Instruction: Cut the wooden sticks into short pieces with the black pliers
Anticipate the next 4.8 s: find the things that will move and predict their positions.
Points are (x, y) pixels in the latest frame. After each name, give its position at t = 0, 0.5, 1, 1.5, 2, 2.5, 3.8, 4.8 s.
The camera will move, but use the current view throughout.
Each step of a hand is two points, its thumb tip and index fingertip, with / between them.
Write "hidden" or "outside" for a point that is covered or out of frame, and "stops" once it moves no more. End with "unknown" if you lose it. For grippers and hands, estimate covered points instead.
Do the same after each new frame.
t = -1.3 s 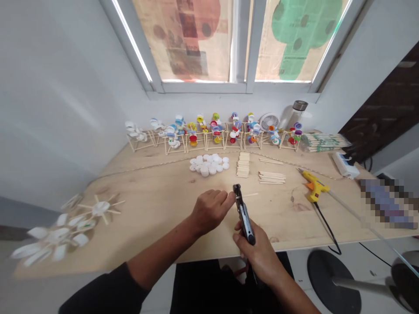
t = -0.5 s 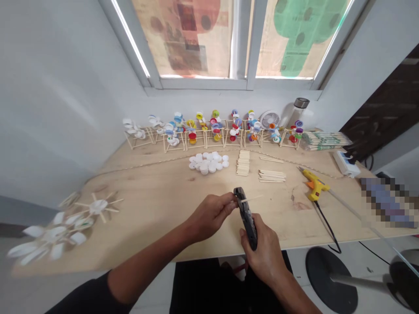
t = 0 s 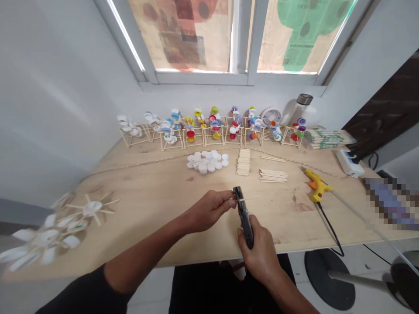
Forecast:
black pliers: (244, 217) (243, 206) (244, 213) (245, 217) (244, 208) (245, 215) stops
thin wooden stick: (238, 200) (238, 190) (238, 197) (238, 199) (239, 192) (239, 198) stops
left hand: (235, 201)/(235, 212) (234, 195)/(232, 196) (234, 201)/(232, 207) (235, 202)/(235, 211) (235, 198)/(233, 198) (235, 202)/(234, 209) (236, 200)/(234, 206) (240, 198)/(237, 209)
right hand: (243, 233)/(243, 232) (240, 220)/(240, 224) (241, 230)/(240, 227) (242, 233)/(241, 233) (240, 222)/(241, 226) (240, 231)/(240, 229) (241, 229)/(241, 226) (242, 227)/(243, 228)

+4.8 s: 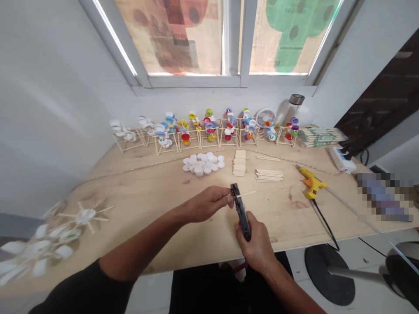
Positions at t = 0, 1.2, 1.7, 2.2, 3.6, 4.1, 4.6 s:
black pliers: (242, 213) (240, 207) (250, 201) (276, 221) (272, 228) (278, 225) (287, 221)
thin wooden stick: (236, 195) (229, 183) (231, 182) hidden (239, 175) stops
short wooden stick piece: hidden (248, 193) (248, 193) hidden (241, 175) stops
left hand: (235, 198)/(232, 210) (230, 189)/(228, 198) (232, 186)/(232, 192) unknown
right hand: (239, 227)/(240, 228) (238, 219)/(239, 222) (242, 214)/(242, 216) (264, 227)/(260, 225) (260, 232)/(258, 232) (268, 229)/(263, 229) (277, 225)/(271, 226)

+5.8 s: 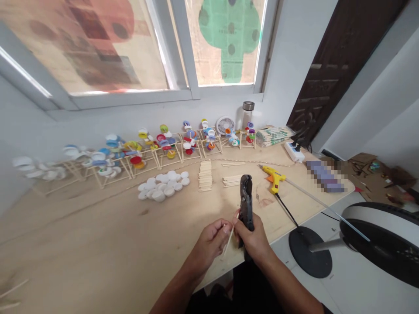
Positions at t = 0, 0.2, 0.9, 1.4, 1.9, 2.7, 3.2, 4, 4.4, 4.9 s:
black pliers: (246, 207) (244, 205) (235, 209) (237, 209) (238, 209) (235, 218) (219, 242) (212, 246) stops
thin wooden stick: (230, 234) (227, 235) (220, 239) (220, 237) (219, 238) (208, 230) (189, 228) (196, 235) (198, 236) (193, 237)
left hand: (232, 225)/(231, 234) (226, 231)/(230, 233) (220, 246)/(222, 263) (220, 246)/(224, 240) (220, 243)/(224, 238) (207, 241)/(207, 245) (185, 240)/(187, 247) (187, 248)/(185, 256) (187, 251)/(187, 258) (184, 249)/(183, 258)
right hand: (233, 218)/(235, 219) (231, 218)/(232, 218) (223, 226)/(225, 224) (224, 225)/(225, 225) (224, 223)/(227, 223) (222, 235)/(224, 228) (210, 271)/(210, 258) (209, 270)/(207, 256) (208, 268)/(209, 258) (206, 267)/(209, 264)

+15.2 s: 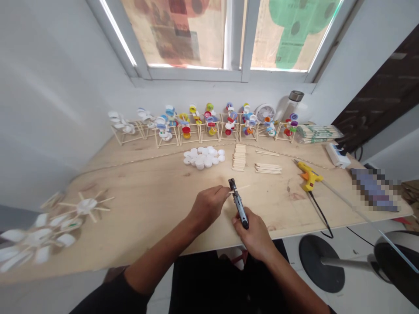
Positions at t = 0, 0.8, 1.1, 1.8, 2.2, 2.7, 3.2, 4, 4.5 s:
black pliers: (239, 205) (242, 203) (258, 209) (268, 207) (268, 205) (274, 206) stops
thin wooden stick: (234, 190) (227, 190) (235, 193) (239, 174) (240, 168) hidden hidden hidden hidden
left hand: (230, 196)/(231, 196) (227, 194)/(229, 192) (236, 194)/(238, 196) (238, 181)/(237, 184) (240, 173)/(239, 173) (257, 175)/(256, 176) (258, 175)/(259, 177) (261, 170)/(259, 174) (260, 174)/(260, 175)
right hand: (236, 220)/(236, 222) (237, 216)/(238, 219) (248, 212)/(247, 215) (257, 209)/(255, 210) (258, 206)/(255, 207) (265, 207)/(260, 205) stops

